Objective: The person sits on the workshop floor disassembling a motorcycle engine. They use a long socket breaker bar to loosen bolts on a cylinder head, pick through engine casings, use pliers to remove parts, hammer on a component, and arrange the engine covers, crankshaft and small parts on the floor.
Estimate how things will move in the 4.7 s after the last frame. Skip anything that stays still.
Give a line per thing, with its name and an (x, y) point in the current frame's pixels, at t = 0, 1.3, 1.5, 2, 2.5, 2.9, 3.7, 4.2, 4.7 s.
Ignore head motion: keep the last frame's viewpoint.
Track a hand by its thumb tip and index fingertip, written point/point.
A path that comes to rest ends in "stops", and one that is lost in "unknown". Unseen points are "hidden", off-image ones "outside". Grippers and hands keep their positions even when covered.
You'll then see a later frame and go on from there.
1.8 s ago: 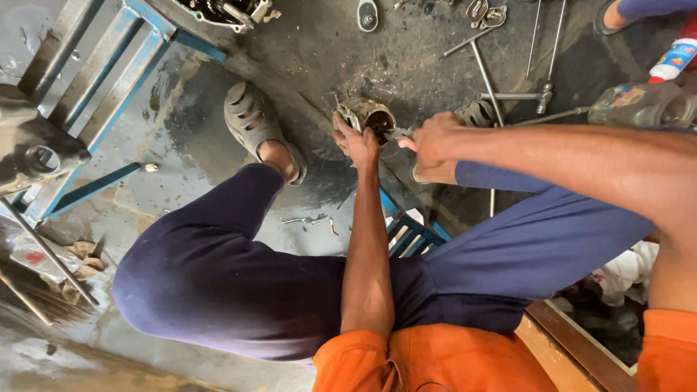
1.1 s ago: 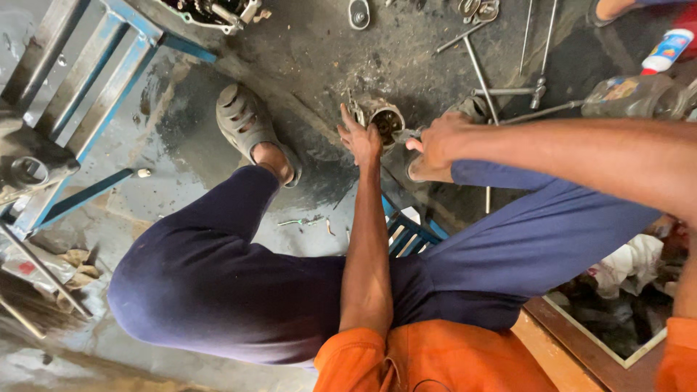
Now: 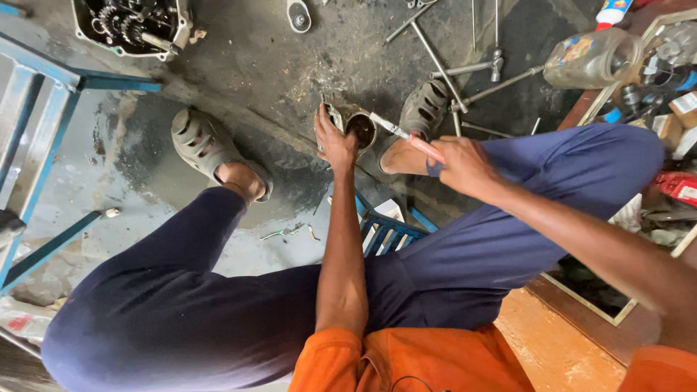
finned metal cylinder head: (348, 127) (368, 130) (364, 129) (366, 131) (350, 128) (345, 123) stops
pliers with red and black handles: (409, 138) (553, 73) (542, 72) (415, 59) (390, 132) (391, 137) stops
left hand: (353, 129)/(317, 101) (358, 131)/(360, 120) (353, 131)/(354, 125) (352, 116)/(339, 93) (356, 114)/(319, 99) stops
right hand: (444, 166)/(434, 155) (508, 162)/(527, 131) (503, 162)/(521, 136) (425, 120)/(402, 102) (397, 144)/(404, 133) (402, 147)/(407, 131) (408, 147)/(410, 136) (411, 150)/(413, 142) (418, 155)/(406, 134)

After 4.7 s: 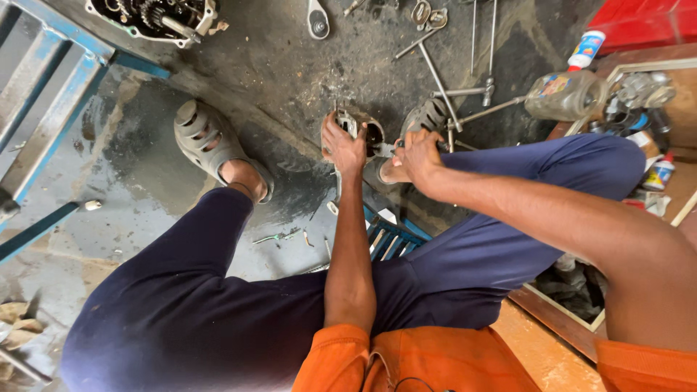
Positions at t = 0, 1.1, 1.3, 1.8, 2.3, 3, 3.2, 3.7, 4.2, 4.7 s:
finned metal cylinder head: (359, 132) (354, 127) (357, 126) (366, 130) (422, 168) (422, 168) (422, 168) (422, 168) (422, 168) (371, 143)
pliers with red and black handles: (393, 151) (404, 168) (403, 165) (445, 179) (425, 146) (420, 149) (475, 141) (497, 87) (494, 73) (383, 146)
short steel rocker shaft: hidden hidden hidden (403, 152) (386, 113) hidden hidden hidden hidden hidden
left hand: (367, 120)/(331, 107) (371, 134)/(346, 119) (372, 135)/(347, 115) (371, 129)/(341, 115) (354, 72)/(365, 66) (302, 80)/(331, 128) (329, 74)/(346, 68) (426, 104)/(423, 137) (426, 106)/(400, 134) (363, 138)/(328, 123)
right hand: (418, 167)/(408, 146) (424, 196)/(425, 188) (432, 192)/(431, 165) (490, 216)/(481, 205) (453, 171)/(455, 142) (442, 188)/(428, 170) (452, 192)/(458, 183) (451, 149)/(469, 150) (475, 143)/(468, 101) (389, 178)/(379, 151)

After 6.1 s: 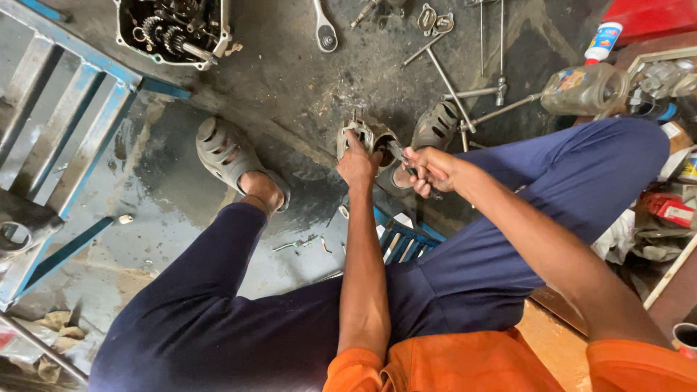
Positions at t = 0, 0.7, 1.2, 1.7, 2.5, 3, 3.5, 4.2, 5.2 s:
finned metal cylinder head: (369, 142) (391, 144) (391, 144) (391, 144) (395, 147) (378, 137) (358, 147) (326, 137) (329, 139)
pliers with red and black handles: (405, 159) (439, 162) (437, 122) (431, 75) (420, 63) (399, 74) (391, 79) (394, 73) (394, 73)
left hand: (380, 153)/(351, 131) (359, 99)/(385, 105) (321, 96)/(326, 101) (417, 143)/(423, 138) (389, 134)/(355, 132) (367, 144)/(349, 154) (341, 156)/(329, 169) (294, 135)/(298, 139) (276, 138)/(280, 134)
right hand: (405, 159)/(409, 166) (459, 208)/(431, 170) (446, 151)/(431, 132) (439, 127)/(437, 114) (427, 75)/(418, 80) (400, 88)/(403, 84) (382, 104)/(386, 78) (343, 149)/(340, 148) (334, 144)/(335, 146)

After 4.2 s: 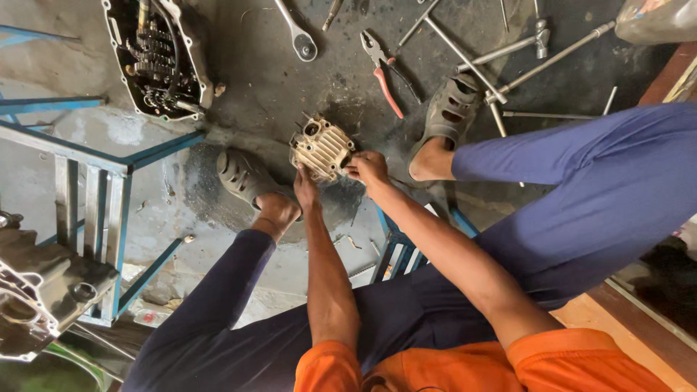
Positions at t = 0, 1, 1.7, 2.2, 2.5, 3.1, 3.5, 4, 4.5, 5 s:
short steel rocker shaft: hidden hidden (304, 150) (330, 138) (339, 137) (347, 134) (350, 134) hidden hidden hidden
small dark rocker arm: hidden hidden hidden (356, 135) (358, 129) (353, 131) (353, 132) (348, 132) (335, 108) (326, 87)
left hand: (295, 150)/(306, 148) (274, 161)/(280, 154) (290, 139)/(287, 114) (333, 129)/(335, 112) (346, 137)/(336, 112) (347, 129)/(334, 110) (346, 126)/(333, 113) (325, 119)/(337, 113) (293, 130)/(306, 128) (296, 135)/(307, 125)
right hand: (347, 153)/(345, 151) (329, 156)/(332, 157) (362, 139)/(364, 144) (358, 129)/(358, 124) (361, 121)/(360, 122) (352, 124)/(351, 124) (354, 123)/(352, 123) (347, 129)/(349, 122) (333, 108)/(322, 97) (309, 90)/(305, 85)

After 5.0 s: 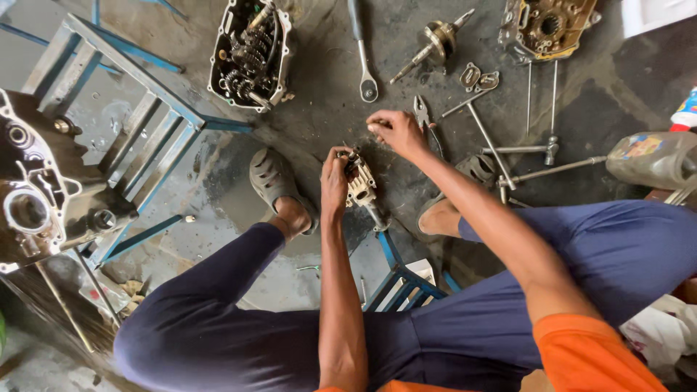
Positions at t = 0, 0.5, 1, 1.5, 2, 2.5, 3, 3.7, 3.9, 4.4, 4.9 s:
short steel rocker shaft: hidden (366, 140) (372, 138) (378, 128) (376, 132) (374, 132) (372, 127) (300, 73) (260, 18) (241, 26) hidden
short steel rocker shaft: hidden hidden hidden hidden hidden hidden hidden (341, 138) (349, 138) (378, 134) (299, 147)
small dark rocker arm: (380, 130) (372, 145) (368, 137) (371, 134) (371, 135) (373, 135) (371, 129) (306, 70) (265, 17) (243, 18) hidden
left hand: (341, 158)/(353, 154) (359, 143)/(366, 140) (363, 143)/(369, 121) (364, 138)/(365, 130) (367, 141)/(366, 129) (366, 142)/(365, 128) (365, 137)/(363, 121) (341, 137)/(341, 130) (350, 136)/(351, 132) (379, 135)/(380, 129) (296, 145)/(310, 139)
right hand: (366, 127)/(364, 122) (376, 137)/(371, 128) (375, 138)/(369, 129) (383, 135)/(378, 124) (382, 137)/(378, 125) (384, 137)/(380, 127) (384, 128)/(377, 116) (290, 77)/(291, 63) (245, 22)/(245, 6) (227, 13)/(212, 9) (400, 121)/(405, 109)

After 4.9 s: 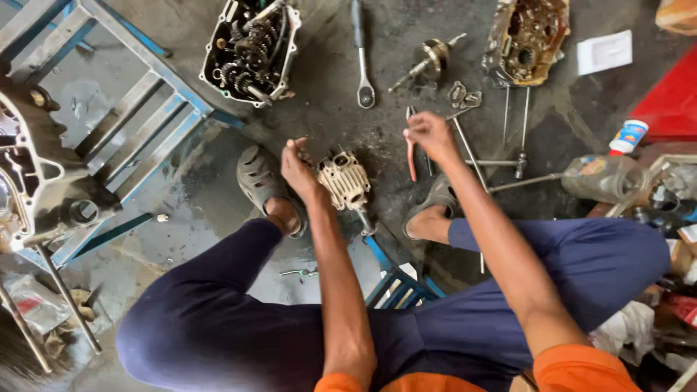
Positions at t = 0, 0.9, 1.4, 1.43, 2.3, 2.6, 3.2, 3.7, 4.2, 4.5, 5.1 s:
short steel rocker shaft: (295, 146) (306, 167) (299, 160) (299, 160) (329, 144) (345, 135) (363, 141) (361, 141) (363, 136) (361, 135) (358, 132)
small dark rocker arm: hidden hidden hidden hidden (349, 130) (363, 130) (372, 138) (367, 143) (371, 131) (370, 135) (367, 144)
left hand: (292, 143)/(306, 139) (306, 165)/(306, 155) (296, 163)/(298, 148) (296, 164)/(298, 148) (328, 148)/(326, 141) (343, 141)/(343, 133) (364, 145)/(362, 137) (364, 142)/(363, 130) (363, 140)/(358, 127) (366, 132)/(363, 115) (344, 122)/(364, 135)
right hand: (399, 128)/(403, 117) (337, 153)/(338, 147) (343, 152)/(337, 151) (343, 153)/(337, 151) (338, 117)/(336, 113) (355, 113)/(353, 111) (368, 121)/(368, 116) (373, 116)/(375, 112) (368, 122)/(373, 113) (371, 127)/(371, 119) (381, 143)/(375, 126)

